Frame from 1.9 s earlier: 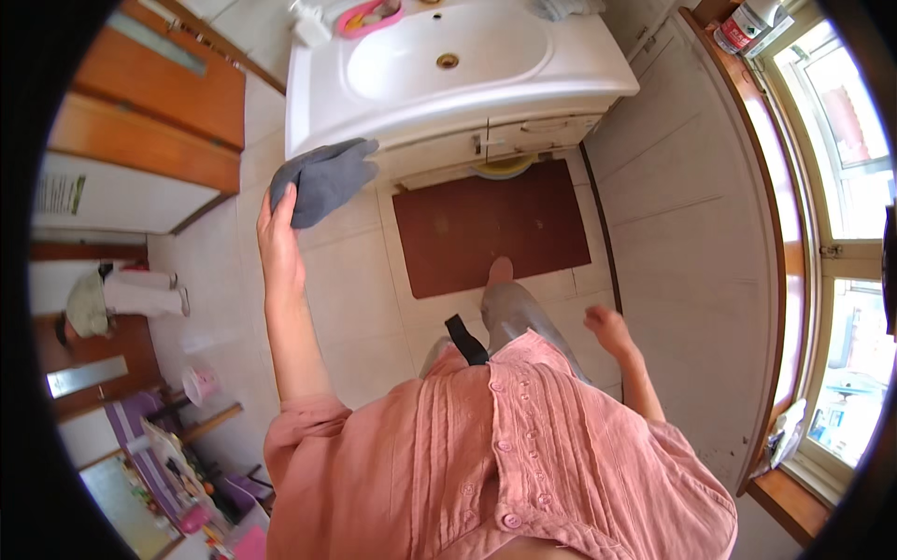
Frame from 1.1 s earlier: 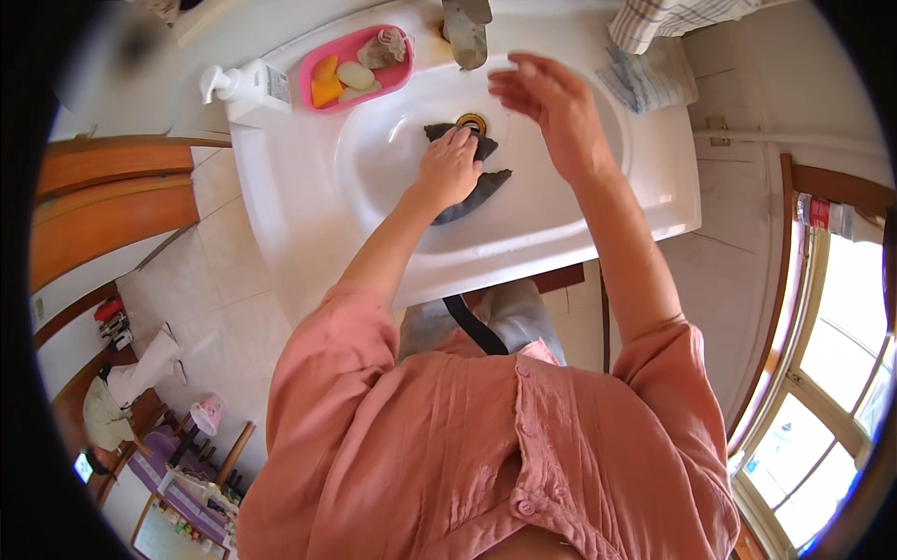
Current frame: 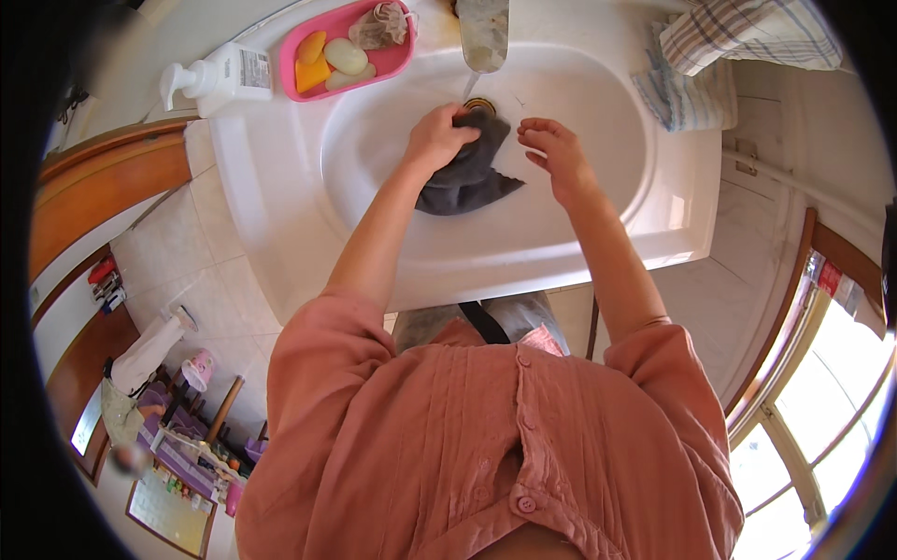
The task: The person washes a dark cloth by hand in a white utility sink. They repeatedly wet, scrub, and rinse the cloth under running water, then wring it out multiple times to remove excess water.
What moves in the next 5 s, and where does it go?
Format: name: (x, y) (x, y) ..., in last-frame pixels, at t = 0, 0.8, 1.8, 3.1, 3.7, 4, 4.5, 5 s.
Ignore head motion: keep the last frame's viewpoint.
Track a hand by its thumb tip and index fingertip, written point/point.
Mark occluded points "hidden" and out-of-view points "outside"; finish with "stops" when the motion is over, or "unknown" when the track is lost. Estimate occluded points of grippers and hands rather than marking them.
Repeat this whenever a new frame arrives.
dark gray and olive green cloth: (468, 165) (480, 137) (485, 124) (479, 119) (459, 126) (445, 135) (484, 119) (469, 128)
left hand: (474, 138)/(466, 112) (466, 135)/(459, 121) (430, 150)/(419, 129) (435, 97)/(415, 97) (439, 108)/(418, 100) (422, 113)/(443, 120) (440, 123)/(430, 130) (414, 111)/(414, 113)
right hand: (531, 130)/(523, 123) (547, 55)/(537, 49) (556, 124)/(560, 112) (533, 101)/(538, 94) (511, 100)/(522, 99) (435, 135)/(436, 109) (510, 107)/(525, 95) (513, 105)/(533, 89)

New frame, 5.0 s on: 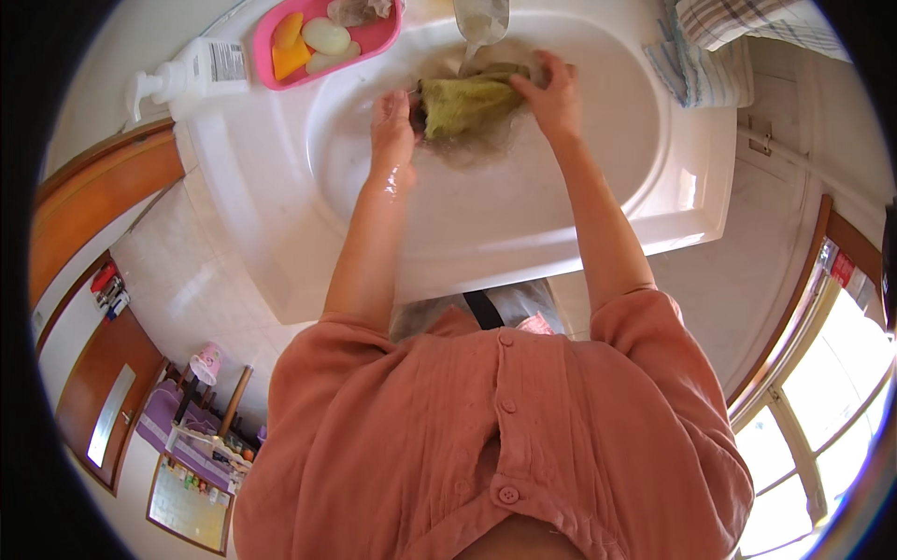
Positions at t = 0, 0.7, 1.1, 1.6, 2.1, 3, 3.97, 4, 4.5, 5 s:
dark gray and olive green cloth: (467, 104) (441, 119) (464, 112) (468, 108) (429, 126) (465, 101) (415, 121) (419, 115) (470, 103) (471, 106)
left hand: (405, 89)/(405, 90) (421, 89)/(450, 97) (427, 89)/(418, 103) (401, 109)/(379, 96) (428, 80)/(441, 83) (439, 109)/(379, 73) (386, 91)/(423, 96) (392, 89)/(426, 96) (439, 89)/(459, 102) (422, 112)/(385, 92)
right hand: (513, 76)/(533, 59) (429, 121)/(433, 114) (476, 90)/(502, 61) (536, 98)/(549, 81) (414, 122)/(429, 100) (530, 90)/(538, 71) (394, 146)/(397, 119) (392, 145)/(394, 118) (474, 103)/(479, 76) (531, 69)/(556, 59)

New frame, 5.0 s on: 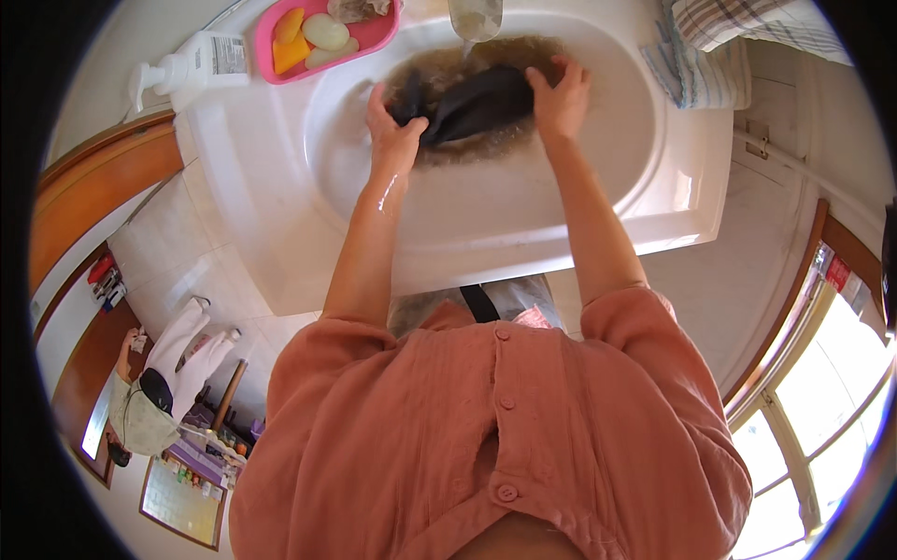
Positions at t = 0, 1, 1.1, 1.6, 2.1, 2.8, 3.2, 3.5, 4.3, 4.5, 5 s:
dark gray and olive green cloth: (469, 104) (469, 98) (466, 100) (436, 116) (463, 103) (465, 104) (487, 118) (491, 132) (475, 108) (436, 102) (455, 103)
left hand: (421, 108)/(385, 87) (447, 96)/(426, 89) (441, 100)/(420, 90) (408, 68)/(440, 82) (444, 104)/(412, 98) (441, 83)/(460, 91) (468, 93)/(486, 96) (474, 88)/(502, 83) (438, 90)/(424, 101) (403, 75)/(446, 83) (435, 83)/(448, 95)
right hand: (530, 70)/(555, 60) (562, 0)/outside outside (420, 113)/(421, 103) (498, 91)/(517, 77) (451, 93)/(467, 82) (487, 73)/(493, 67) (466, 109)/(471, 94) (494, 88)/(508, 75) (422, 114)/(432, 99) (448, 108)/(468, 101)

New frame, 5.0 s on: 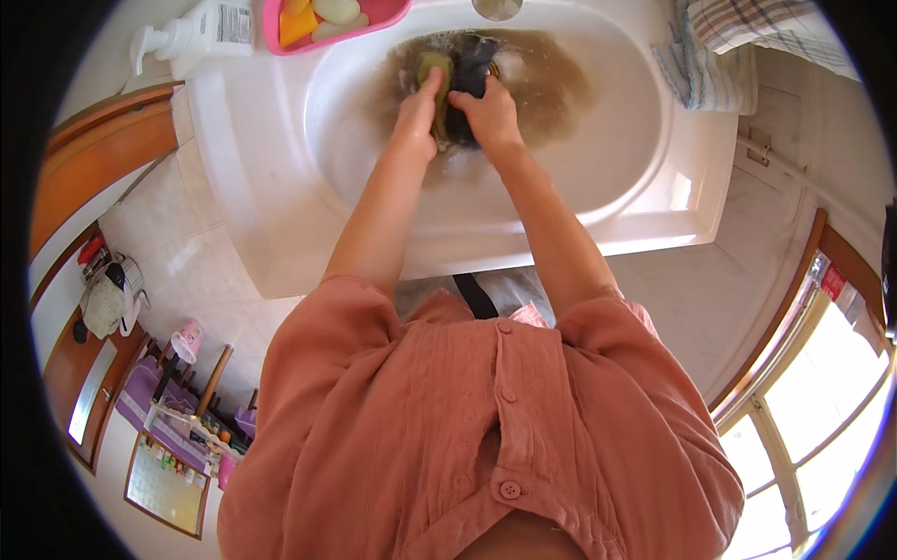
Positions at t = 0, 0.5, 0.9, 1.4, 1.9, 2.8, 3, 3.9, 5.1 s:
dark gray and olive green cloth: (457, 90) (453, 85) (437, 90) (466, 91) (471, 89) (486, 95) (461, 102) (461, 112) (486, 121)
left hand: (438, 69)/(449, 82) (409, 78)/(405, 80) (437, 72)/(445, 69) (439, 69)/(452, 81) (412, 86)/(373, 81) (431, 87)/(423, 82) (426, 69)/(476, 71) (438, 61)/(481, 66) (449, 54)/(464, 70)
right hand: (450, 94)/(470, 88) (530, 70)/(560, 68) (443, 93)/(458, 87) (492, 78)/(486, 68) (538, 80)/(568, 51) (497, 96)/(496, 73) (438, 128)/(433, 102) (459, 157)/(456, 129) (511, 111)/(505, 90)

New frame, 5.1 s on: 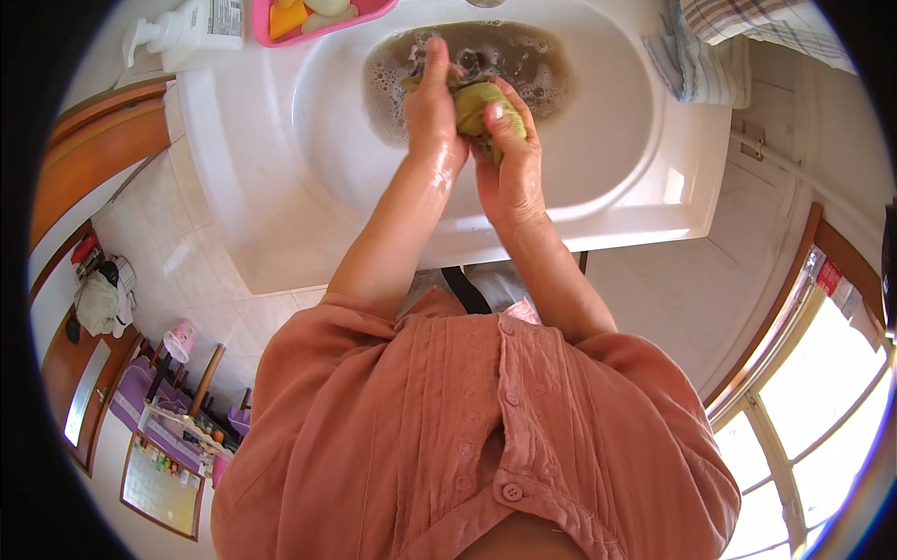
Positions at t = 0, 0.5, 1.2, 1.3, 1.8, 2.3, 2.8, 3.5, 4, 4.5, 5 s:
dark gray and olive green cloth: (476, 112) (560, 149) (497, 145) (495, 145) (308, 190) (317, 187) (322, 188) stops
round metal drain stopper: hidden hidden hidden hidden hidden (469, 94) (468, 82) (467, 66) stops
left hand: (439, 44)/(455, 60) (606, 208)/(585, 178) (527, 199)/(521, 190) (528, 200)/(520, 192) (268, 154)/(282, 161) (275, 149)/(288, 159) (278, 149)/(289, 156) (286, 143)/(289, 150) (292, 140)/(296, 155) stops
right hand: (502, 101)/(496, 81) (529, 86)/(500, 82) (454, 136)/(452, 150) (457, 113)/(447, 118) (473, 115)/(469, 92) (477, 101)/(469, 79) (481, 142)/(469, 120) (513, 157)/(507, 132) (541, 177)/(541, 160) (548, 180)/(547, 168) (541, 182)/(539, 169)

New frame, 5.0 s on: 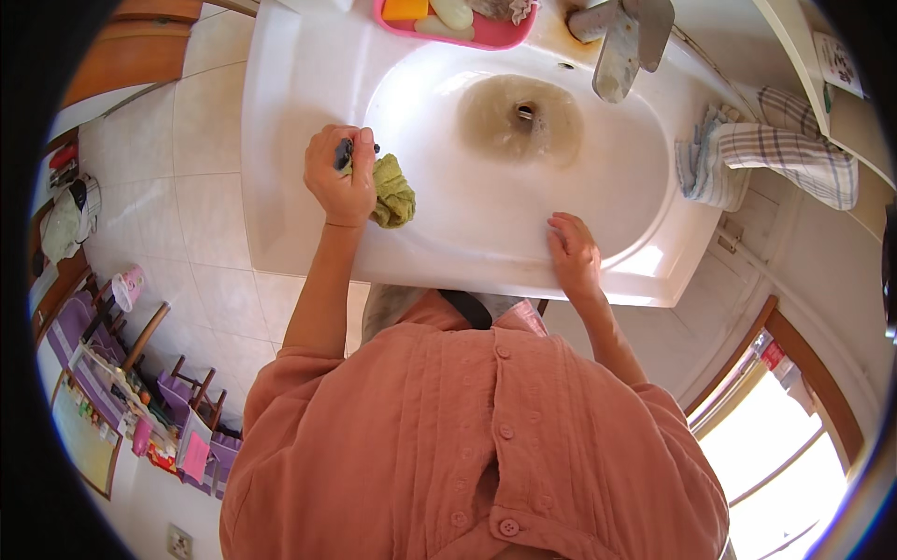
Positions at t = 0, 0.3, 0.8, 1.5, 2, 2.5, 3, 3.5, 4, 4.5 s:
right hand: (555, 234)/(556, 223) (542, 181)/(543, 164) (528, 150)/(526, 127) (521, 160)/(522, 127) (528, 139)/(529, 117) (704, 57)/(682, 58) (668, 80)/(646, 68) (593, 91)/(588, 87) (631, 129)/(640, 100) (472, 187)/(455, 153)

